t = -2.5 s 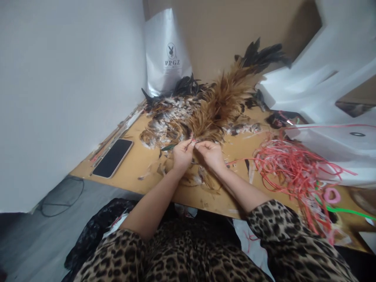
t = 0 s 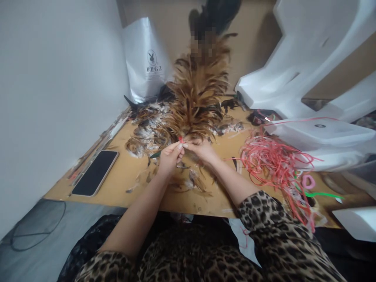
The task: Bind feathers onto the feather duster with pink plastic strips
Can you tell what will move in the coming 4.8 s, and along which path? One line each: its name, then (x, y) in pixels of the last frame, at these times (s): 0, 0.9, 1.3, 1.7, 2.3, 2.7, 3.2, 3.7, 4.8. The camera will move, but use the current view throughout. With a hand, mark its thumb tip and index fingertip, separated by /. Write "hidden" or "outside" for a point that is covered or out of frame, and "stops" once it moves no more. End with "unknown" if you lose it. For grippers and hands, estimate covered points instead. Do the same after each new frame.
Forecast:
brown feather duster with black tip: (200, 78) (177, 78) (178, 84) (178, 87) (188, 84) (192, 81) (185, 78) (189, 80) (233, 97)
pink plastic strip: (182, 142) (185, 138) (185, 138) (177, 135) hidden hidden hidden (180, 137) (188, 137)
small brown feather tuft: hidden hidden (223, 126) (215, 114) (184, 134) (184, 132) (182, 134) hidden hidden
left hand: (183, 145)/(186, 146) (179, 137)/(179, 138) (181, 138)/(180, 139) (180, 138)/(180, 139) (179, 137)/(183, 141) (182, 138)/(184, 138) (179, 137)/(180, 142) (177, 137)/(179, 140) (185, 144)/(187, 137)

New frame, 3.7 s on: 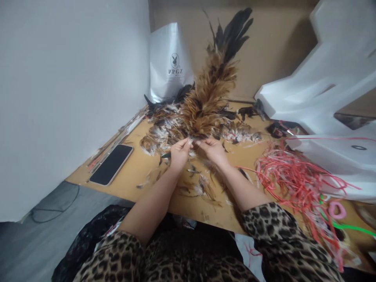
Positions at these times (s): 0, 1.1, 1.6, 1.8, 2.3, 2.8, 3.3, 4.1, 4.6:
brown feather duster with black tip: (213, 85) (259, 106) (251, 130) (251, 140) (221, 65) (222, 99) (224, 105) (225, 76) (221, 71)
pink plastic strip: (194, 141) (203, 142) (216, 130) (260, 114) (205, 150) (199, 147) (197, 152) (202, 145) (204, 142)
left hand: (192, 140)/(193, 143) (200, 149)/(202, 142) (198, 151)/(203, 145) (189, 155)/(191, 152) (189, 144)/(186, 145) (199, 148)/(196, 148) (194, 150)/(195, 148) (202, 147)/(204, 146) (200, 136)/(198, 143)
right hand: (196, 141)/(197, 146) (203, 137)/(204, 137) (230, 120)/(237, 121) (306, 81)/(298, 114) (244, 142)/(242, 140) (199, 148)/(198, 150) (196, 150)/(197, 154) (202, 147)/(202, 155) (212, 146)/(212, 152)

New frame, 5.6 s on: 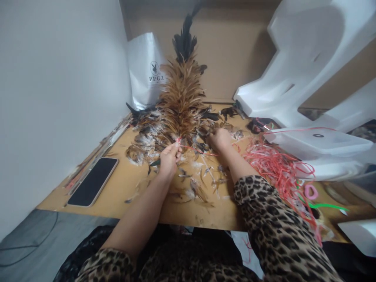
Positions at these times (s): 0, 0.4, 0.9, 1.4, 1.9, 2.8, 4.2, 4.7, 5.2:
brown feather duster with black tip: (182, 88) (183, 89) (186, 90) (198, 89) (197, 87) (211, 94) (225, 135) (193, 68) (194, 81)
pink plastic strip: (187, 146) (188, 148) (178, 143) hidden hidden (180, 146) hidden hidden (181, 145)
small brown feather tuft: (214, 133) (216, 125) (186, 142) (187, 143) (186, 143) hidden hidden hidden hidden
left hand: (180, 143)/(179, 148) (181, 144)/(180, 148) (179, 143)/(181, 145) (182, 144)/(186, 150) (181, 144)/(184, 151) (179, 146)/(182, 146) (170, 157)/(171, 154) (154, 147)/(154, 150) (181, 145)/(181, 149)
right hand: (212, 134)/(212, 136) (212, 131)/(213, 132) (184, 144)/(187, 146) (184, 145)/(186, 146) (183, 144)/(185, 147) (181, 147)/(183, 154) (261, 118)/(257, 123) unknown

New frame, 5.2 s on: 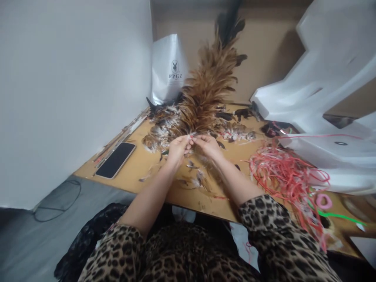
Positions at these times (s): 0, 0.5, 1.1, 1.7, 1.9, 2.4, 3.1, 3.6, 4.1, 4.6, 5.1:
brown feather duster with black tip: (211, 78) (220, 96) (223, 87) (213, 84) (215, 79) (203, 76) (201, 81) (199, 84) (201, 83) (210, 84) (216, 83)
pink plastic strip: (193, 136) (193, 144) (196, 137) (196, 137) (195, 138) (202, 137) (199, 138) (199, 139) (196, 135) (193, 138) hidden
small brown feather tuft: hidden hidden hidden hidden hidden hidden (235, 130) (234, 122) (201, 129) (198, 131) (199, 133)
left hand: (193, 136)/(192, 140) (194, 143)/(193, 145) (198, 147)/(198, 138) (196, 140)/(197, 143) (195, 139)/(195, 143) (195, 133)/(194, 136) (192, 135)/(191, 138) (192, 136)/(191, 138) (192, 136)/(192, 137) (192, 134)/(195, 139) (198, 137)/(198, 136)
right hand: (191, 138)/(192, 143) (193, 144)/(194, 147) (194, 139)/(195, 143) (196, 141)/(196, 143) (195, 140)/(196, 142) (228, 132)/(227, 135) (234, 133)/(233, 134) (230, 127)/(232, 127) (198, 131)/(200, 130) (194, 134)/(197, 135) (196, 135)/(197, 133)

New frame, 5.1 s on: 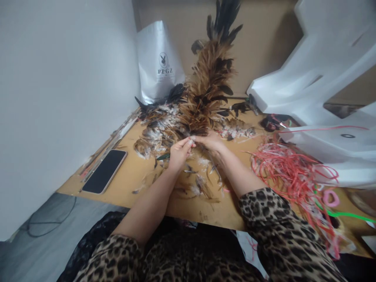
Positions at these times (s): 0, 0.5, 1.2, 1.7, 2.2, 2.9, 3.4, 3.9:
brown feather duster with black tip: (210, 77) (211, 77) (206, 85) (224, 96) (256, 119) (203, 70) (208, 71) (214, 91)
pink plastic strip: hidden hidden (187, 142) (190, 139) (200, 136) (233, 140) (187, 141) (188, 144)
right hand: (191, 138)/(193, 135) (191, 139)/(192, 138) (188, 143)/(188, 147) (194, 140)/(196, 143) (204, 129)/(206, 126) (283, 133)/(284, 135) (186, 143)/(187, 144) (188, 144)/(190, 146)

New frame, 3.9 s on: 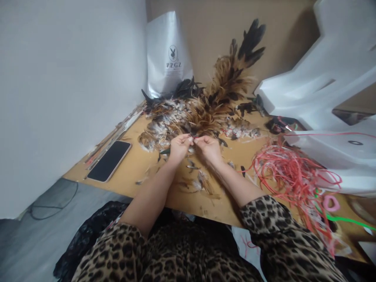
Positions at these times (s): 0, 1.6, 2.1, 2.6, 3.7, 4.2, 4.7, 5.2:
brown feather duster with black tip: (223, 88) (218, 69) (203, 67) (205, 75) (200, 81) (197, 84) (214, 80) (214, 76)
pink plastic strip: (193, 139) (197, 133) (199, 137) (202, 139) (201, 140) (194, 135) stops
small brown feather tuft: hidden hidden hidden (235, 126) (238, 114) (204, 130) (200, 133) (199, 133)
right hand: (193, 140)/(194, 142) (196, 134)/(195, 141) (208, 139)/(208, 143) (231, 130)/(233, 130) (233, 120)/(233, 121) (203, 134)/(202, 132) (196, 136)/(196, 137) (195, 134)/(197, 135)

